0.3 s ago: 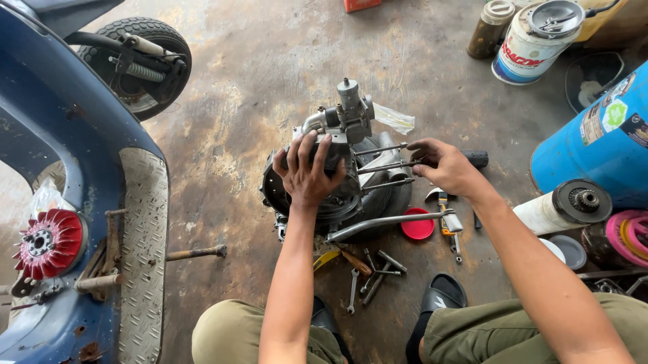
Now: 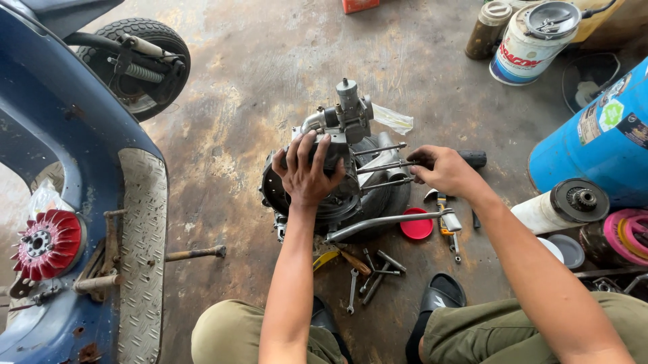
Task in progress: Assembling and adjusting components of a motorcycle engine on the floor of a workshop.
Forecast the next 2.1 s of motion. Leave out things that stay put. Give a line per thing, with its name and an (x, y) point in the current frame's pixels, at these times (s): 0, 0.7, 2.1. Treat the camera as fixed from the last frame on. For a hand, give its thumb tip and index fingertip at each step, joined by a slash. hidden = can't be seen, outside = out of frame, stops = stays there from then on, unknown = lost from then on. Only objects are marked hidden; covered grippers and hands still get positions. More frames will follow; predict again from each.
right hand: (414, 165)/(410, 160) (414, 168)/(416, 158) (401, 167)/(404, 159)

